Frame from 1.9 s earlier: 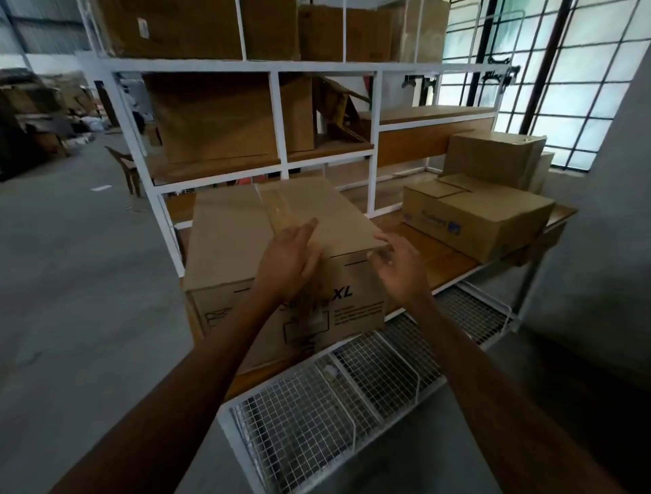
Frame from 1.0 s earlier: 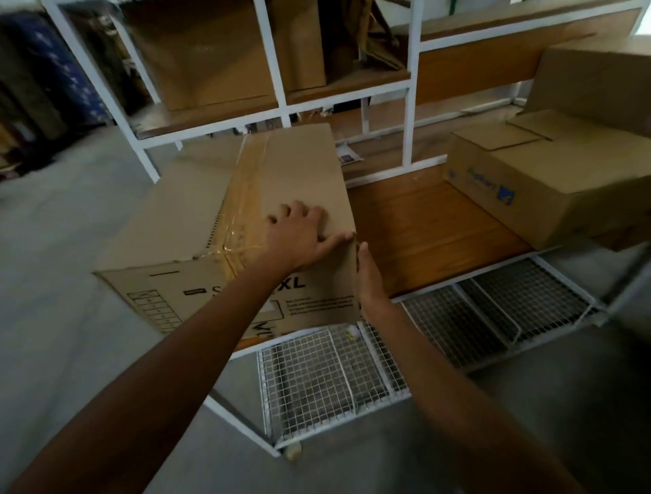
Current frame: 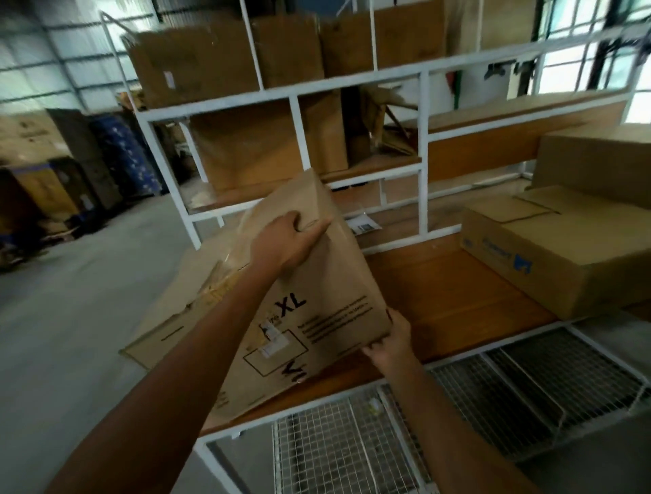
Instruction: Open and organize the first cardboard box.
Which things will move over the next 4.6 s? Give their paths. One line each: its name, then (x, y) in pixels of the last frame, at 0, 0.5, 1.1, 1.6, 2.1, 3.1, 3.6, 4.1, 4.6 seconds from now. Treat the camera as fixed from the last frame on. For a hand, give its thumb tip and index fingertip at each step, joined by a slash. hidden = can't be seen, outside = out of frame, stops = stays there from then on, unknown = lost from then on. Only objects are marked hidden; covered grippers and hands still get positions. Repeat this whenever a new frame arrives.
large cardboard box printed XL: (270, 300) (242, 302) (267, 306) (262, 303) (244, 309) (271, 322) (260, 317) (262, 306) (281, 311)
left hand: (328, 215)/(299, 212) (165, 164)/(185, 184) (169, 248)/(198, 245) (138, 303)/(154, 306) (129, 237)/(164, 258) (242, 334)/(240, 315) (212, 300)/(205, 258) (96, 294)/(89, 281) (154, 322)/(169, 330)
right hand: (379, 309)/(369, 314) (336, 199)/(345, 213) (326, 206)/(319, 220) (229, 219)/(241, 202) (194, 299)/(216, 243) (256, 315)/(274, 296) (224, 259)/(225, 239) (220, 293)/(219, 288) (228, 300)/(232, 304)

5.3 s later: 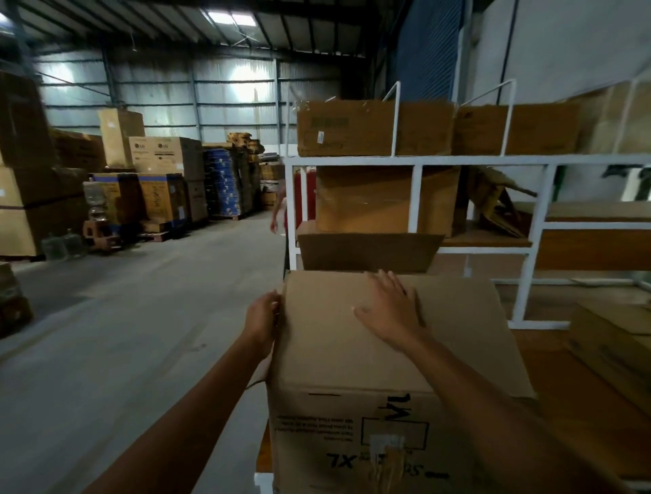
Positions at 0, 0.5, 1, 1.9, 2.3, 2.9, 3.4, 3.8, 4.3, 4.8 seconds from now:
large cardboard box printed XL: (392, 367) (395, 390) (418, 401) (396, 382) (392, 387) (390, 380) (401, 421) (390, 410) (369, 343) (367, 330)
left hand: (278, 295)/(292, 304) (231, 230)/(287, 251) (330, 420)/(320, 402) (356, 432)/(331, 386) (406, 389)/(398, 391) (427, 378)/(405, 398) (435, 420)/(411, 431) (402, 367)/(389, 380) (371, 288)/(367, 280) (374, 290)/(361, 260)
right hand: (354, 305)/(368, 270) (382, 284)/(383, 271) outside/(377, 439) (403, 435)/(400, 397) (414, 393)/(408, 355) (506, 386)/(513, 382) (535, 422)/(540, 406) (503, 379)/(505, 373) (435, 306)/(432, 296) (419, 288)/(424, 263)

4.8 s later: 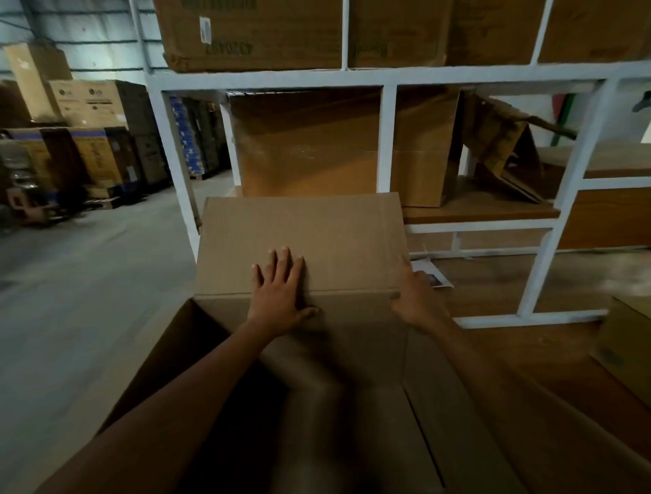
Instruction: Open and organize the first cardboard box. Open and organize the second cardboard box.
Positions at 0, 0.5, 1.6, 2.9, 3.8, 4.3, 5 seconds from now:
large cardboard box printed XL: (305, 377) (297, 432) (272, 389) (254, 395) (245, 433) (199, 450) (349, 377)
left hand: (318, 306)/(298, 255) (315, 348)/(295, 313) (289, 281)/(279, 261) (258, 285)/(249, 267) (342, 432)/(346, 414) outside outside
right hand: (392, 298)/(400, 255) (414, 329)/(411, 305) (383, 283)/(380, 262) (359, 280)/(355, 272) (395, 392)/(382, 359) outside unknown

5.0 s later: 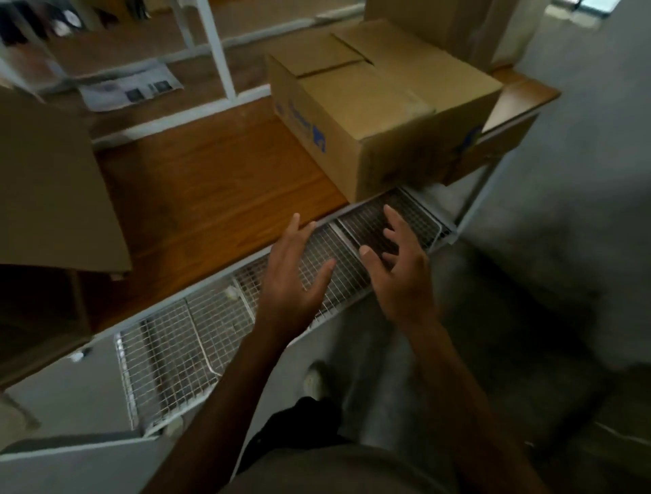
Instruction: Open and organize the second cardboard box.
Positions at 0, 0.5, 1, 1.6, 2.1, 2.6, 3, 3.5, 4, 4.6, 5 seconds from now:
flat cardboard box with blue Flipkart logo: (378, 107) (378, 107) (375, 114) (366, 112) (359, 99) (326, 82) (313, 88) (344, 88) (317, 112) (309, 149) (289, 148)
left hand: (335, 258)/(314, 219) (381, 120)/(368, 91) (384, 85)/(357, 77) (372, 87)/(338, 103) (348, 78)/(316, 100) outside outside outside (236, 92)/(255, 112) (273, 159)/(250, 168) (248, 135)/(228, 146)
right hand: (362, 246)/(386, 204) (419, 126)/(436, 96) (434, 87)/(432, 80) (472, 69)/(470, 74) outside outside outside outside (372, 47)/(345, 47) (341, 148)/(338, 136) (334, 118)/(328, 106)

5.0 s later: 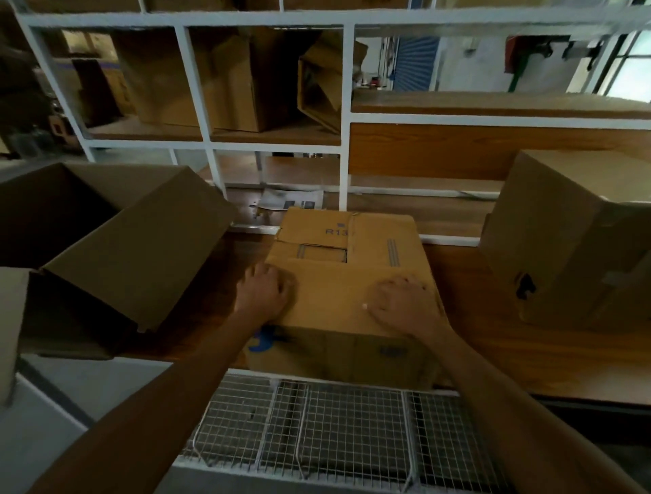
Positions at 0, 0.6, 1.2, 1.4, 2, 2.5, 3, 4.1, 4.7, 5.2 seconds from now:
flat cardboard box with blue Flipkart logo: (346, 295) (347, 288) (345, 299) (336, 313) (336, 317) (354, 306) (366, 297) (357, 258) (345, 256) (345, 297)
left hand: (289, 280)/(275, 278) (340, 256)/(333, 268) (333, 215)/(325, 228) (331, 238)/(325, 239) (335, 328)/(332, 322) (397, 231)/(408, 223) (460, 279)/(443, 267) (345, 192)/(342, 181) (311, 209)/(300, 183) (291, 235)/(284, 226)
right hand: (364, 300)/(377, 284) (377, 269)/(390, 267) (402, 231)/(412, 231) (430, 217)/(437, 256) (360, 338)/(369, 330) (416, 245)/(422, 238) (528, 271)/(553, 273) (384, 212)/(387, 194) (389, 221)/(398, 198) (394, 240)/(393, 233)

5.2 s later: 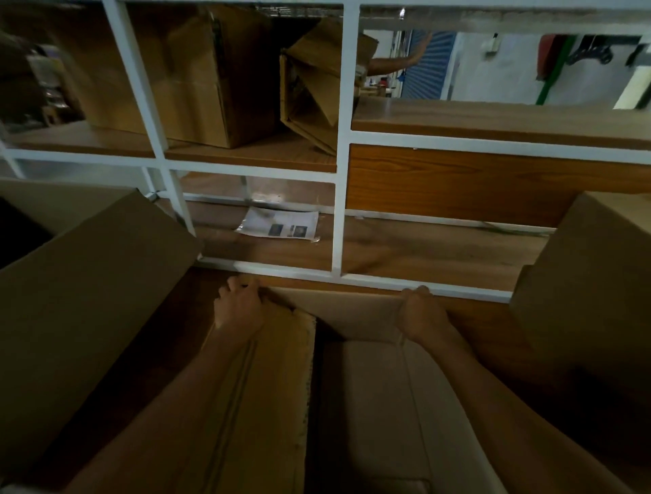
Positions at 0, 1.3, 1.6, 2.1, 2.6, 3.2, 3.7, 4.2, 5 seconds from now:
flat cardboard box with blue Flipkart logo: (331, 392) (307, 341) (313, 373) (323, 390) (271, 379) (293, 380) (300, 395) (293, 411) (196, 400)
left hand: (261, 296)/(253, 281) (266, 246)/(252, 234) (251, 274)/(228, 258) (203, 304)/(198, 316) (106, 254)/(118, 239) (166, 354)/(166, 364) (229, 322)/(221, 298) (207, 334)/(201, 310) (81, 342)/(85, 345)
right hand: (402, 308)/(401, 296) (367, 263)/(371, 249) (341, 297)/(337, 298) (247, 298)/(238, 298) (143, 295)/(170, 285) (180, 336)/(219, 299) (269, 327)/(270, 336) (394, 347)/(408, 341) (318, 364)/(323, 357)

